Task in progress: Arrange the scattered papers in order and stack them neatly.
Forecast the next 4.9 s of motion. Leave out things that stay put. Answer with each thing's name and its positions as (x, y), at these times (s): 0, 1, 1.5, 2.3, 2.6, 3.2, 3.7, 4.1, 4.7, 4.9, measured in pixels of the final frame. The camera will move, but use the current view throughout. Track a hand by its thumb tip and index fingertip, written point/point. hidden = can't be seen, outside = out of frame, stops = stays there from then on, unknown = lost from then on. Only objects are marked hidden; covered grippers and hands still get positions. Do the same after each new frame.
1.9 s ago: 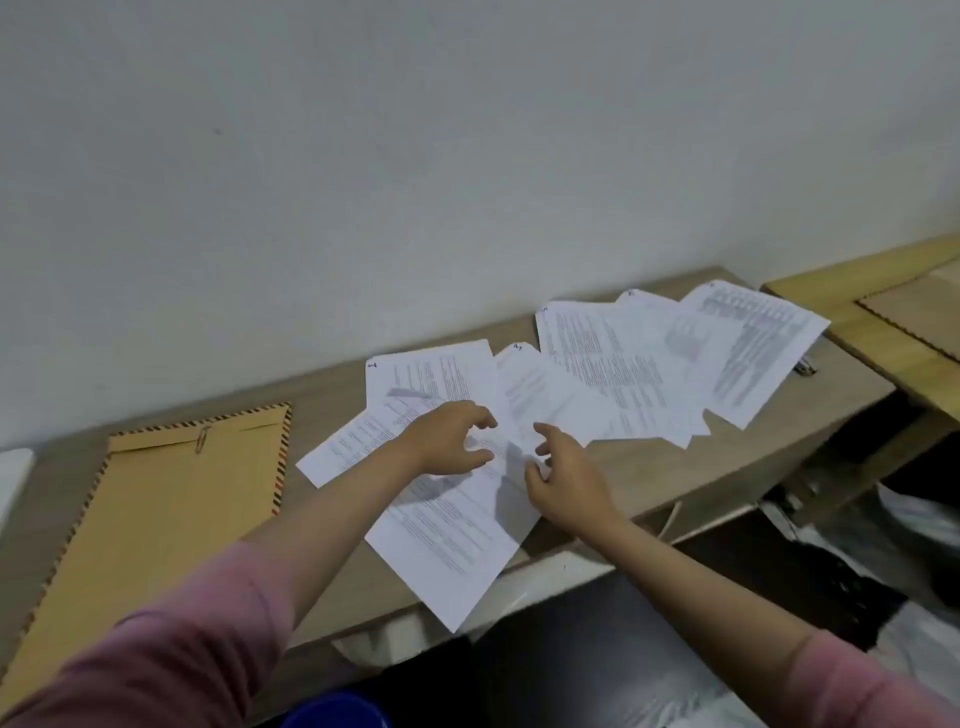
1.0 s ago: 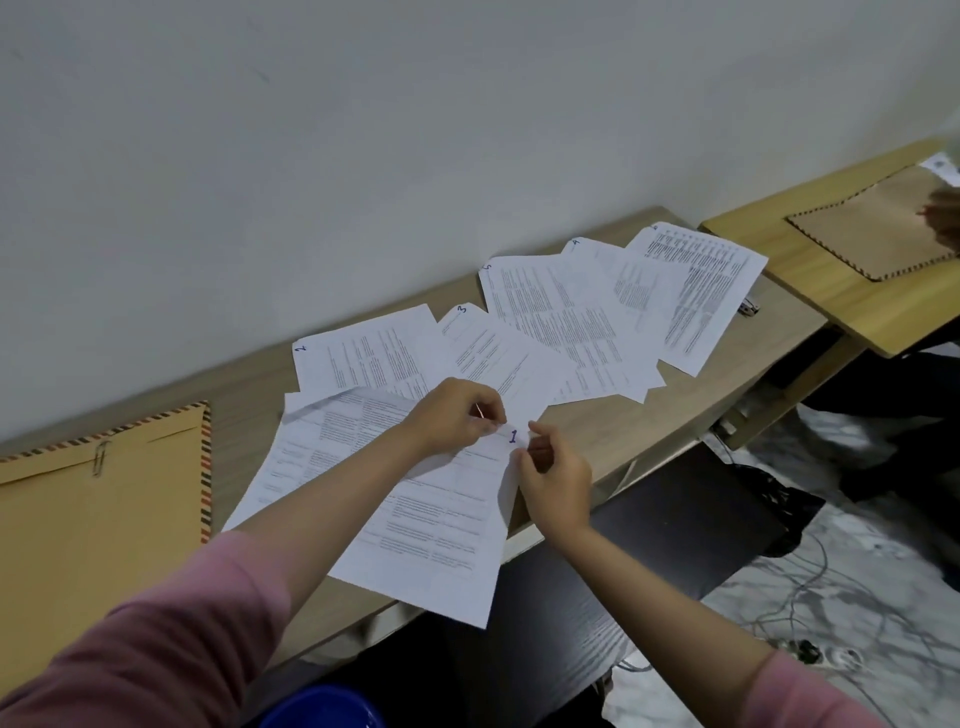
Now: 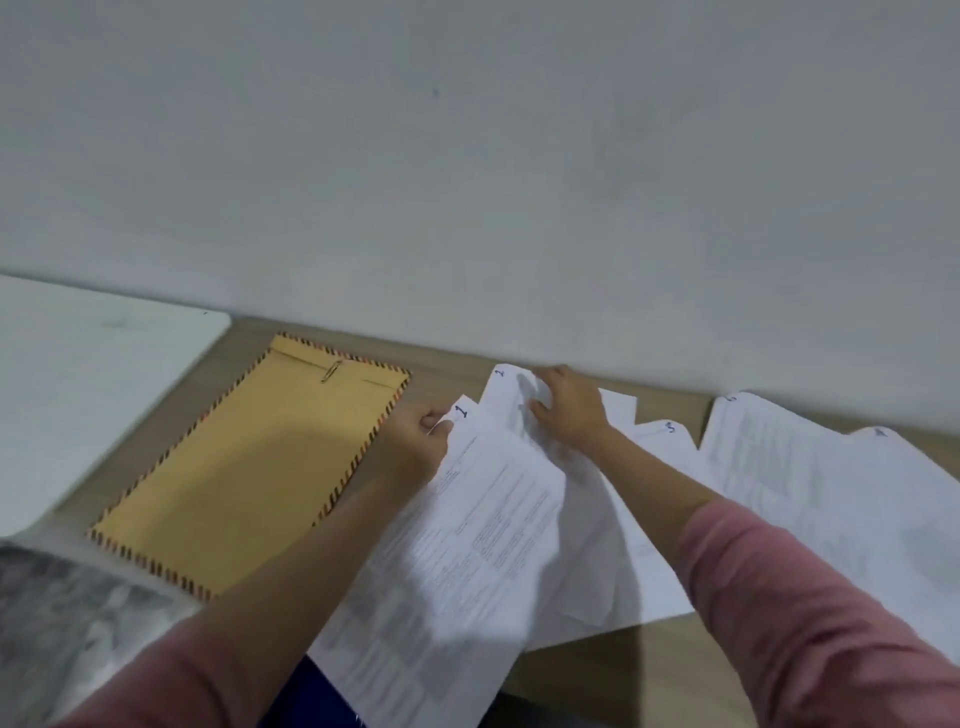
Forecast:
printed sheet numbered 1: (442, 570) (480, 569) (501, 545) (498, 553) (494, 546) (570, 562) (583, 580) (582, 561) (574, 570) (572, 566)
printed sheet numbered 2: (567, 480) (545, 488) hidden hidden hidden hidden hidden hidden hidden hidden
printed sheet numbered 3: (648, 548) (648, 548) (648, 548) (648, 548) (648, 548) (648, 548) (534, 471) (527, 470) hidden hidden
left hand: (442, 424)/(447, 414) (477, 421)/(476, 408) (490, 396)/(490, 383) (505, 398)/(508, 386) (508, 396)/(510, 381) (645, 438)/(650, 432) (647, 451)/(657, 446) (652, 441)/(655, 434) (629, 440)/(639, 431) (631, 435)/(643, 427)
right hand: (530, 404)/(532, 372) (540, 407)/(540, 382) (542, 411)/(540, 386) (529, 391)/(526, 371) (540, 391)/(538, 371) (678, 467)/(674, 456) (684, 465)/(676, 466) (680, 463)/(678, 448) (669, 456)/(676, 436) (675, 459)/(679, 435)

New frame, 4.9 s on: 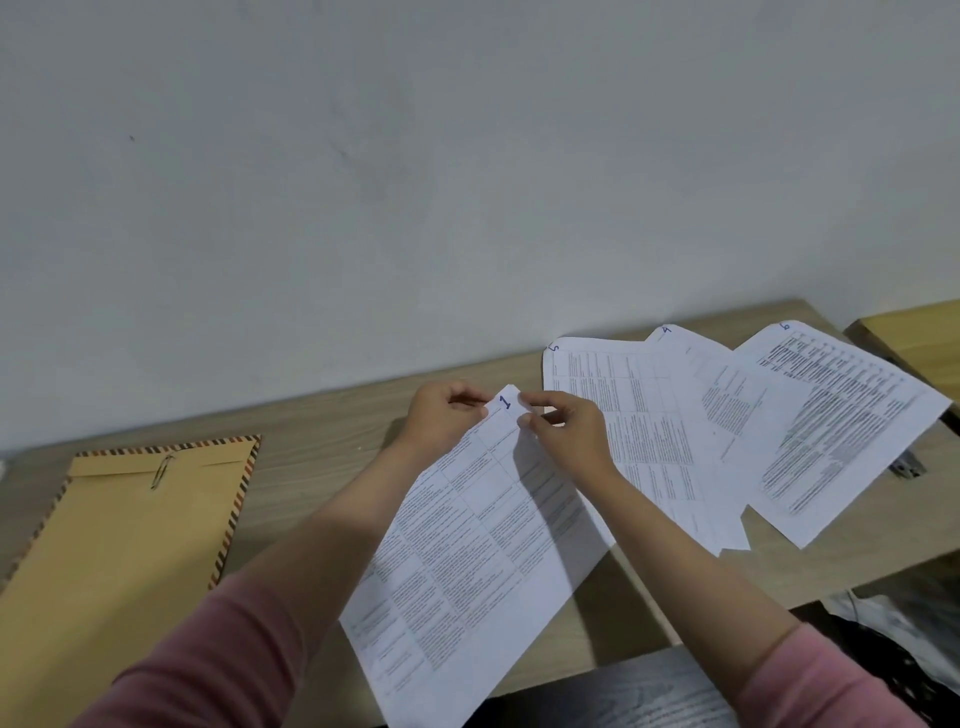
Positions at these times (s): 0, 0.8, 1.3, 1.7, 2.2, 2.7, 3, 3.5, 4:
printed sheet numbered 1: (473, 555) (464, 575) (634, 552) (653, 537) (656, 547) (654, 547) (679, 532) (795, 471) (776, 484)
printed sheet numbered 4: (729, 408) (729, 408) (729, 408) (708, 406) (741, 384) (849, 314) (934, 282) outside (897, 396)
left hand: (483, 412)/(490, 401) (489, 423)/(505, 399) (621, 406)/(624, 376) (633, 407)/(638, 379) (625, 421)/(627, 397) (621, 422)/(633, 395) (673, 388)/(691, 355) (788, 309)/(813, 254) (737, 329)/(762, 288)
right hand: (525, 418)/(521, 396) (545, 430)/(542, 399) (690, 382)/(684, 366) (706, 371)/(707, 341) (739, 330)/(721, 303) (876, 231)/(867, 189) outside outside (852, 356)/(853, 303)

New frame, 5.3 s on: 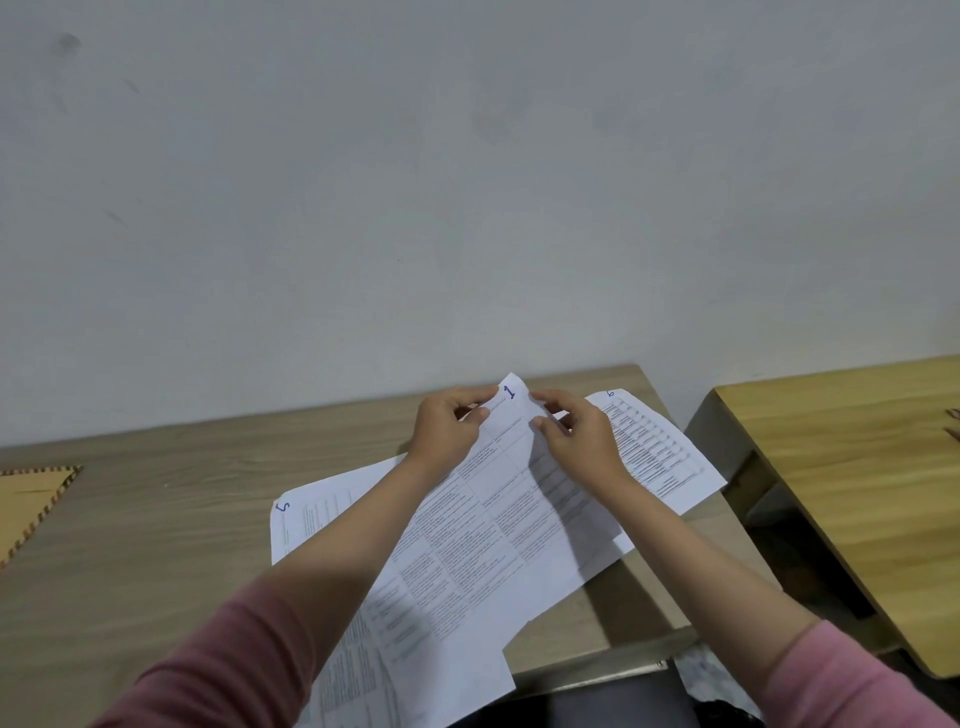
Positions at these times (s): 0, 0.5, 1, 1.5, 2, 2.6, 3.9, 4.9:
printed sheet numbered 1: (487, 533) (479, 531) (457, 504) (264, 636) (275, 689) (310, 680) (327, 609) (359, 578)
printed sheet numbered 5: (382, 615) (382, 615) (382, 615) (382, 615) (398, 584) (404, 671) hidden hidden
left hand: (482, 411)/(493, 390) (471, 399)/(483, 381) (445, 378)/(458, 351) (212, 460)/(232, 445) (202, 584)/(220, 565) (267, 537)/(281, 521) (298, 481)/(322, 444) (361, 451)/(383, 405)
right hand: (537, 420)/(532, 394) (541, 423)/(532, 389) (515, 393)/(508, 357) (307, 453)/(302, 426) (322, 534)/(330, 481) (333, 504)/(330, 483) (363, 455)/(348, 426) (427, 446)/(414, 416)

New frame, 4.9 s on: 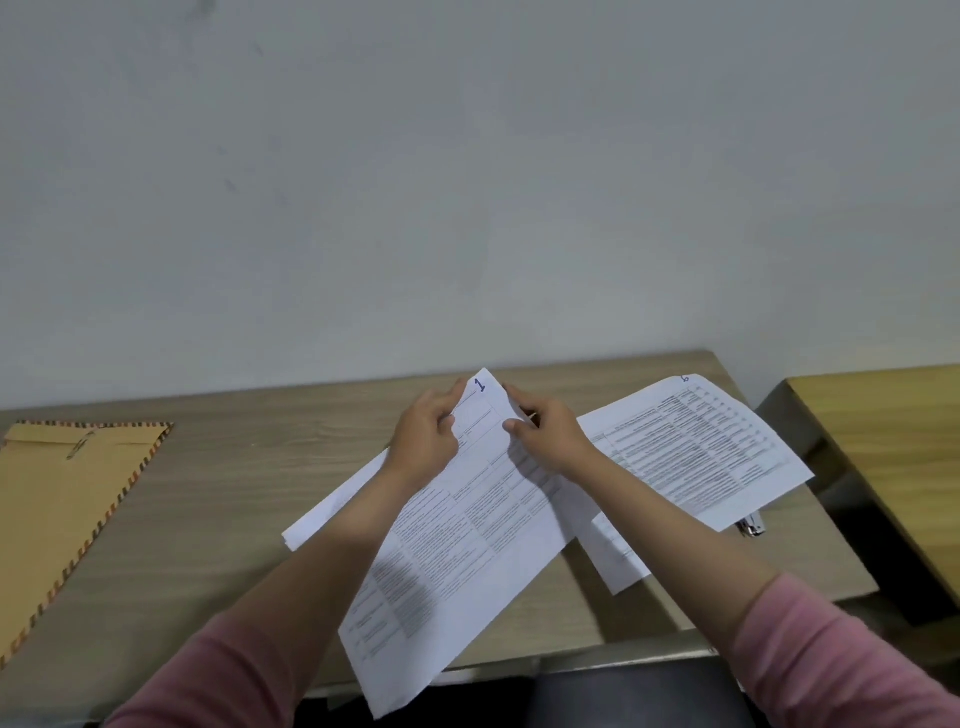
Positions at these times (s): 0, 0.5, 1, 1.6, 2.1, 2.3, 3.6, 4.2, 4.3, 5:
printed sheet numbered 1: (442, 543) (599, 485) (645, 497) (630, 501) (537, 518) (509, 513) (504, 499) (516, 525) (523, 535) (548, 592)
printed sheet numbered 6: (678, 468) (678, 468) (742, 448) hidden hidden hidden hidden hidden hidden hidden
left hand: (443, 422)/(464, 379) (613, 373)/(622, 346) (641, 395)/(651, 371) (617, 390)/(628, 369) (541, 399)/(550, 381) (519, 384)/(528, 360) (574, 318)/(591, 311) (581, 349)/(595, 350) (576, 371)/(589, 370) (627, 469)/(640, 470)
right hand: (509, 421)/(494, 391) (671, 389)/(662, 371) (698, 386)/(704, 374) (682, 387)/(671, 362) (617, 405)/(609, 375) (596, 397)/(590, 366) (609, 359)/(617, 294) (619, 388)/(622, 326) (622, 400)/(626, 338) (667, 510)/(676, 458)

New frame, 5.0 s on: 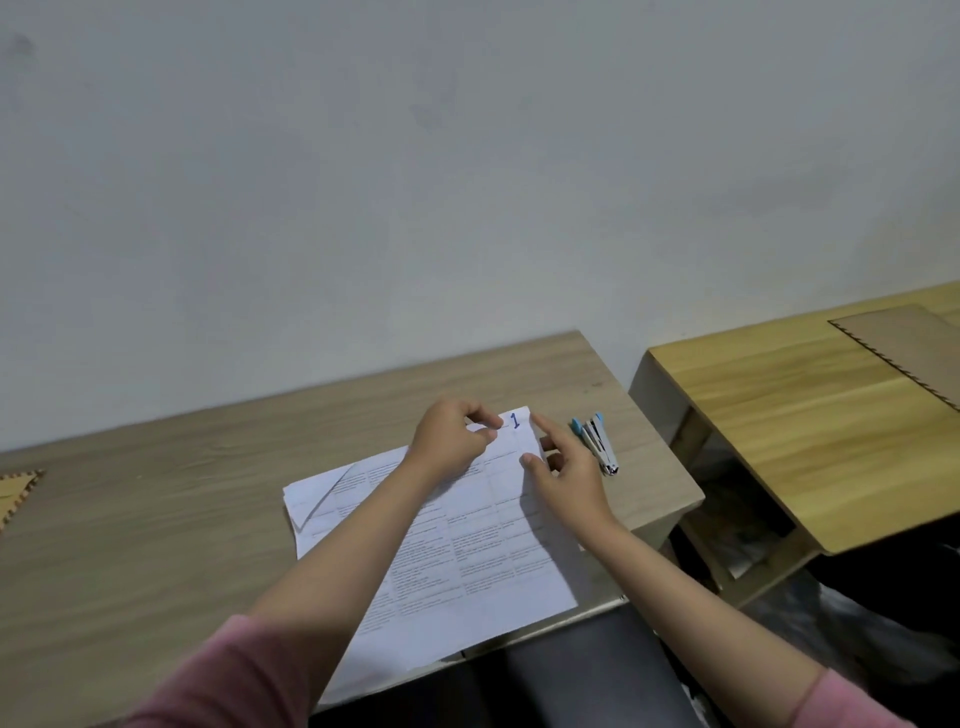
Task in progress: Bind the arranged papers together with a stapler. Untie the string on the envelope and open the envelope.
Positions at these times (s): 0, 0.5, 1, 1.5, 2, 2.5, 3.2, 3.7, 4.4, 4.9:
printed sheet numbered 1: (432, 548) (438, 561) (426, 562) (423, 549) (419, 541) (416, 544) (392, 540) (395, 515) (444, 467) (444, 467)
small blue and silver stapler: (595, 444) (593, 432) (550, 425) (540, 425) (530, 423) (522, 423) (575, 430) (587, 435) hidden hidden
brown string-tie envelope with striped edges: (14, 492) (14, 492) (14, 492) (14, 492) (14, 492) (14, 492) (14, 492) (14, 492) (14, 492) outside
left hand: (493, 429)/(501, 428) (491, 439)/(500, 434) (493, 442)/(501, 435) (490, 431)/(499, 422) (491, 427)/(506, 420) (486, 429)/(501, 422) (432, 423)/(457, 413) (423, 437)/(420, 409) outside outside
right hand: (527, 457)/(530, 413) (578, 439)/(603, 414) (547, 442)/(545, 410) (530, 426)/(534, 438) (521, 426)/(526, 435) (513, 429)/(524, 429) (572, 438)/(586, 424) (482, 460)/(483, 436) outside outside

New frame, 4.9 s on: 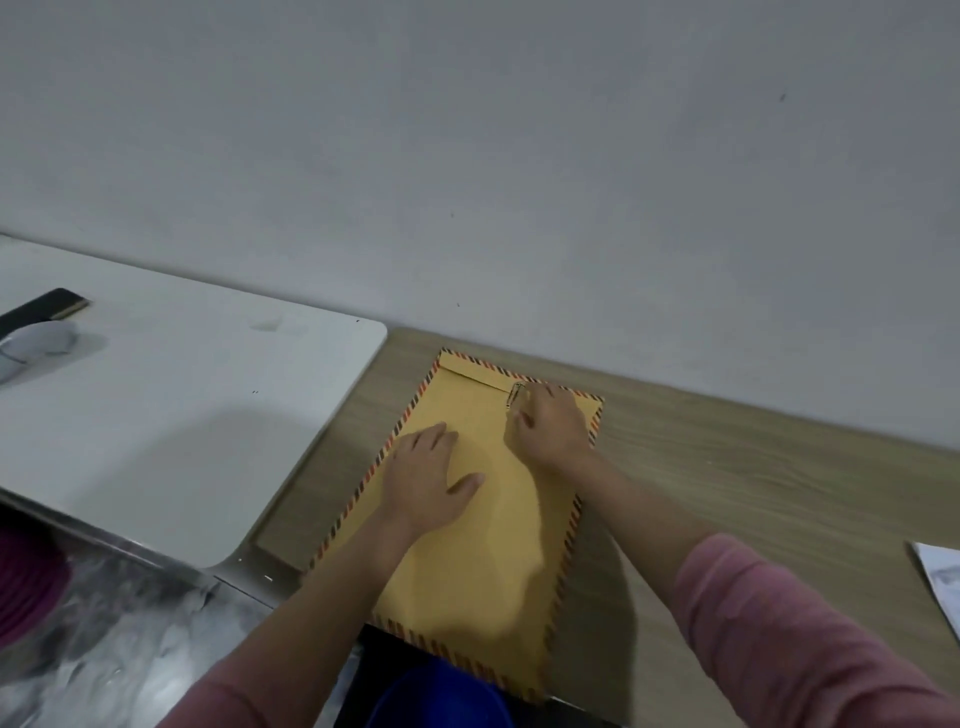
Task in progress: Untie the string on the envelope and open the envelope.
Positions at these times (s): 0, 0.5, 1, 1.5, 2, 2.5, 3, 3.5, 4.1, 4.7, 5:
brown string-tie envelope with striped edges: (462, 518) (498, 550) (490, 552) (489, 553) (491, 552) (491, 554) (498, 552) (490, 562) (491, 561) stops
left hand: (480, 471)/(454, 432) (500, 469)/(486, 408) (497, 478)/(494, 415) (499, 479)/(494, 415) (498, 479)/(494, 415) (499, 479)/(496, 415) (507, 472)/(493, 408) (509, 492)/(499, 419) stops
right hand: (518, 409)/(528, 389) (528, 411)/(526, 408) (543, 413)/(543, 416) (548, 416)/(544, 417) (548, 416)/(546, 413) (550, 411)/(547, 412) (518, 435)/(513, 441) (606, 397)/(601, 403) (551, 428)/(554, 420) (546, 397)/(548, 402) (514, 404)/(514, 406)

